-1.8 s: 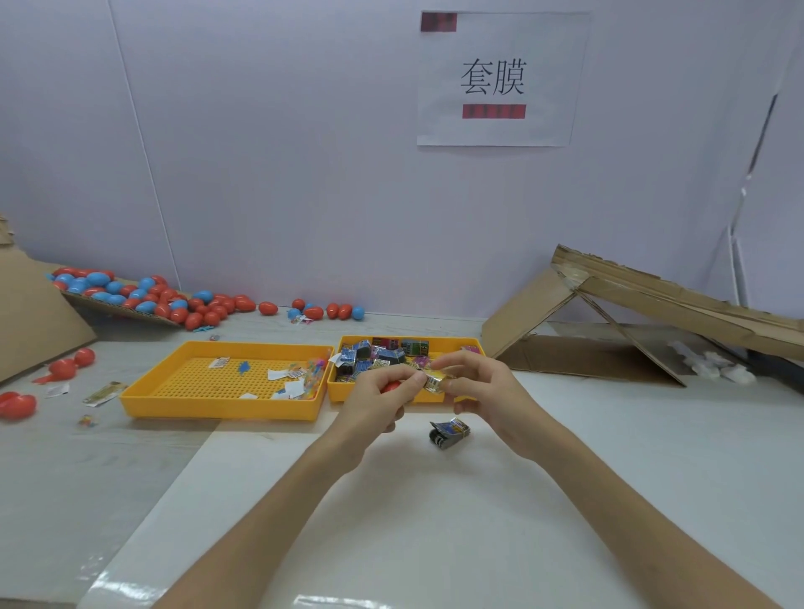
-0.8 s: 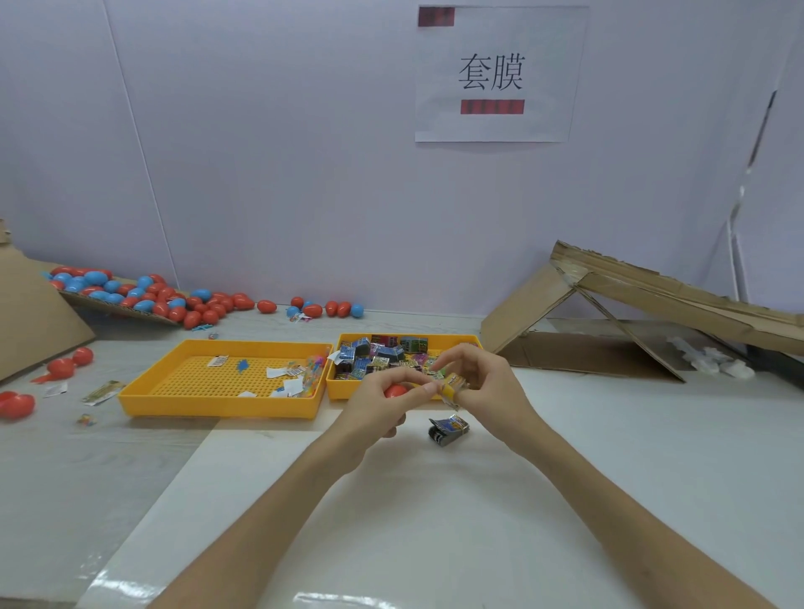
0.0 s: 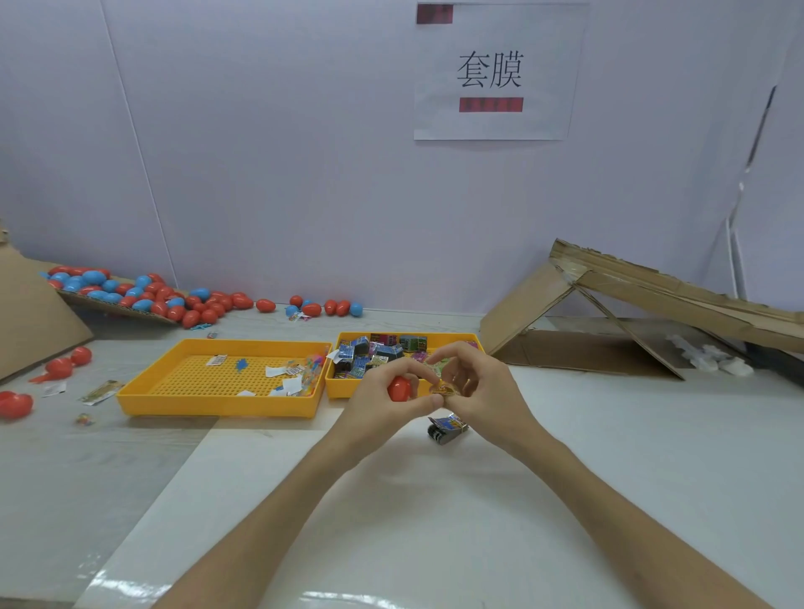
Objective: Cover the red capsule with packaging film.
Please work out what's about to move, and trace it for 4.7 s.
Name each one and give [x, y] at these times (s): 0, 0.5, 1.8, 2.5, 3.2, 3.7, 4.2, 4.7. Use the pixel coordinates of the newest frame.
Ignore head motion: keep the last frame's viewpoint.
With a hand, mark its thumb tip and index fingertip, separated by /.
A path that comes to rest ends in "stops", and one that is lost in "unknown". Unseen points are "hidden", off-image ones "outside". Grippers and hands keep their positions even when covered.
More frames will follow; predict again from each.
red capsule: [400, 389] [404, 393] [410, 401] [402, 395] [393, 382] [406, 366] [414, 369] [414, 371]
yellow printed film sleeve: [443, 388] [438, 389] [444, 385] [434, 381] [438, 377] [440, 366] [437, 362] [431, 364]
left hand: [445, 395]/[439, 378] [432, 400]/[426, 395] [438, 396]/[436, 396] [426, 385]/[424, 386] [424, 380]/[425, 382] [409, 368]/[420, 346] [423, 374]/[422, 350] [431, 381]/[424, 354]
right hand: [441, 396]/[427, 364] [438, 396]/[424, 364] [449, 394]/[433, 366] [426, 395]/[425, 366] [451, 375]/[432, 367] [459, 369]/[439, 357] [453, 369]/[438, 355] [442, 363]/[433, 357]

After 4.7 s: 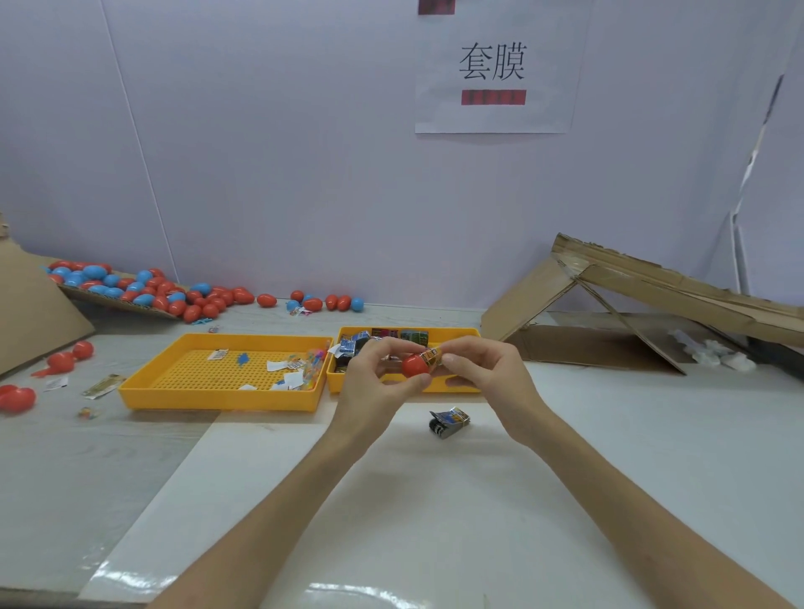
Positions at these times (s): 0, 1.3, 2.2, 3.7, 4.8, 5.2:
red capsule: [416, 365] [420, 368] [429, 357] [428, 369] [444, 388] [444, 387]
yellow printed film sleeve: [432, 358] [430, 357] [434, 352] [428, 368] [453, 388] [454, 388]
left hand: [433, 375]/[426, 348] [437, 380]/[424, 353] [418, 358]/[421, 346] [428, 371]/[433, 342] [449, 396]/[443, 349] [450, 398]/[443, 354]
right hand: [443, 357]/[435, 351] [444, 351]/[440, 339] [433, 363]/[429, 351] [439, 362]/[428, 353] [436, 362]/[440, 371] [438, 362]/[441, 370]

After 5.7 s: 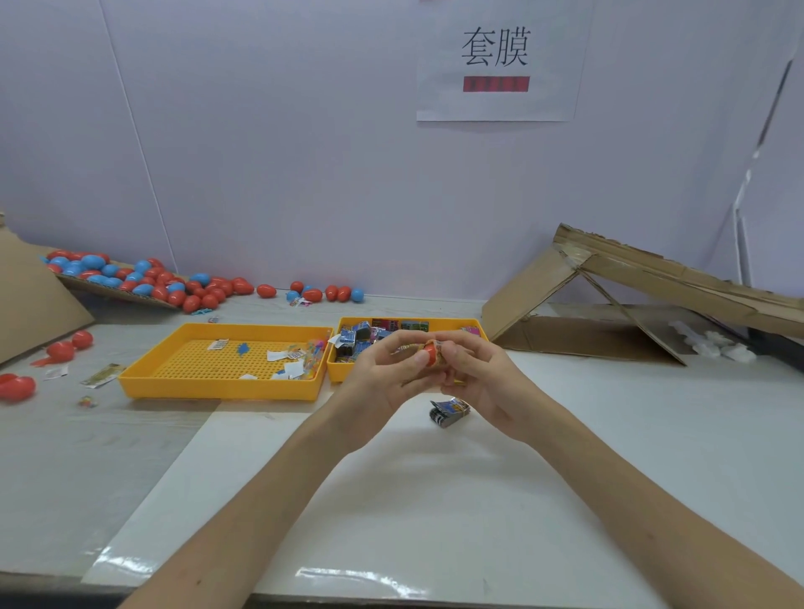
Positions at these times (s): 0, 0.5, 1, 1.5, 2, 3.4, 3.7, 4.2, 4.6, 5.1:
left hand: [428, 353]/[439, 342] [427, 348]/[440, 336] [421, 347]/[436, 336] [420, 342]/[434, 340] [416, 336]/[432, 347] [413, 336]/[426, 353] [417, 337]/[431, 353] [422, 348]/[429, 353] [425, 347]/[428, 343] [424, 353]/[429, 345]
right hand: [440, 348]/[420, 339] [439, 346]/[420, 337] [437, 352]/[419, 337] [429, 361]/[415, 339] [422, 367]/[416, 348] [426, 366]/[416, 354] [424, 372]/[416, 354] [429, 371]/[430, 345] [437, 351]/[432, 341] [439, 350]/[431, 343]

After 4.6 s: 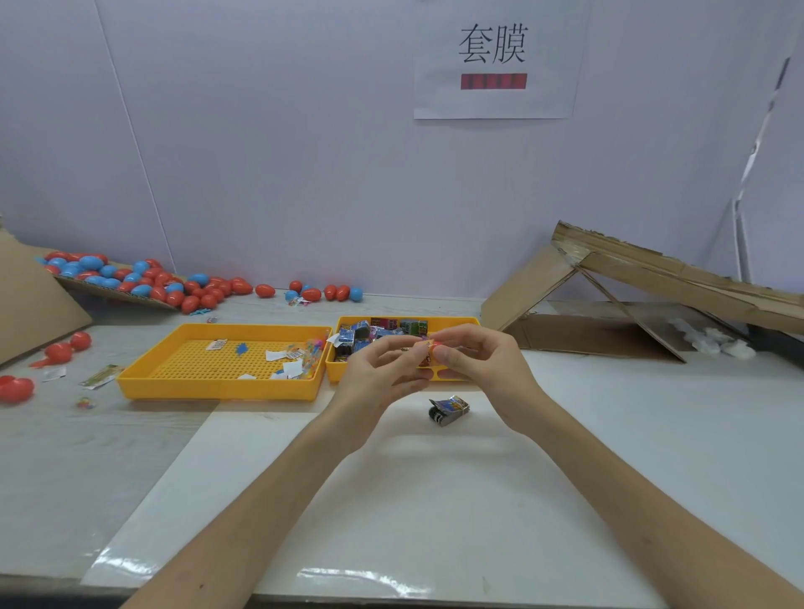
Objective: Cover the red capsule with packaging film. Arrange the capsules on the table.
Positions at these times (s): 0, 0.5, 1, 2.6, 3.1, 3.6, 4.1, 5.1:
red capsule: [428, 348] [427, 352] [431, 355] [698, 268] hidden hidden hidden hidden
yellow printed film sleeve: [425, 352] [427, 353] [428, 357] [689, 272] hidden hidden hidden hidden
left hand: [423, 345]/[426, 342] [423, 352]/[427, 344] [424, 353]/[420, 352] [438, 413]/[452, 405] [400, 355]/[411, 357] [308, 297]/[309, 292] unknown
right hand: [436, 349]/[430, 340] [437, 349]/[429, 342] [437, 349]/[426, 345] [492, 298]/[479, 298] [421, 416]/[414, 412] [425, 418]/[409, 420] unknown

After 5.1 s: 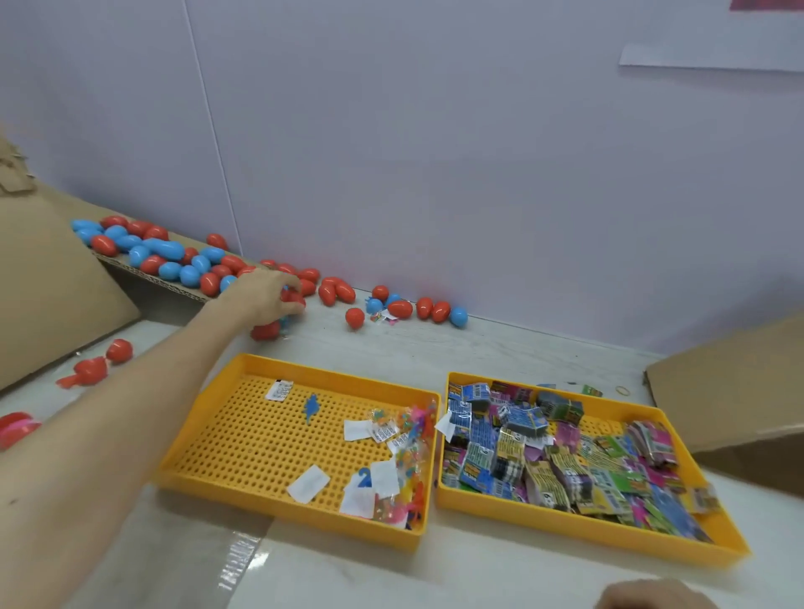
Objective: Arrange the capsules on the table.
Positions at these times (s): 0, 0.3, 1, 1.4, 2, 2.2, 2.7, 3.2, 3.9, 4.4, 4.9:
handful of red and blue capsules: hidden hidden [341, 411] [310, 428] stops
handful of red capsules with one blue: [431, 311] [431, 311] [431, 311] [431, 311] [431, 311] [431, 311] hidden hidden hidden hidden [365, 418]

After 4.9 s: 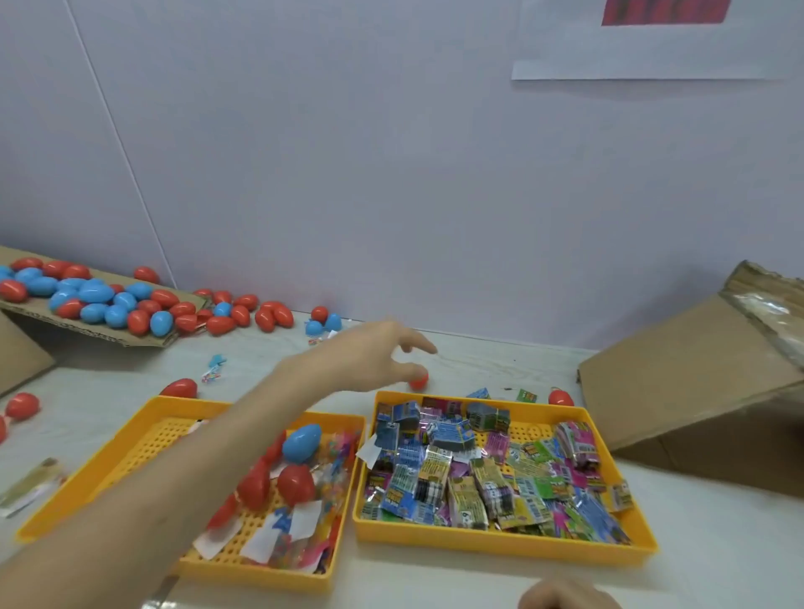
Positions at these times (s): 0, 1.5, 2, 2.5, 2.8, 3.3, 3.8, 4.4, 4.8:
handful of red capsules: [261, 313] [261, 313] [261, 313] [261, 313] hidden hidden hidden [248, 453] [248, 453]

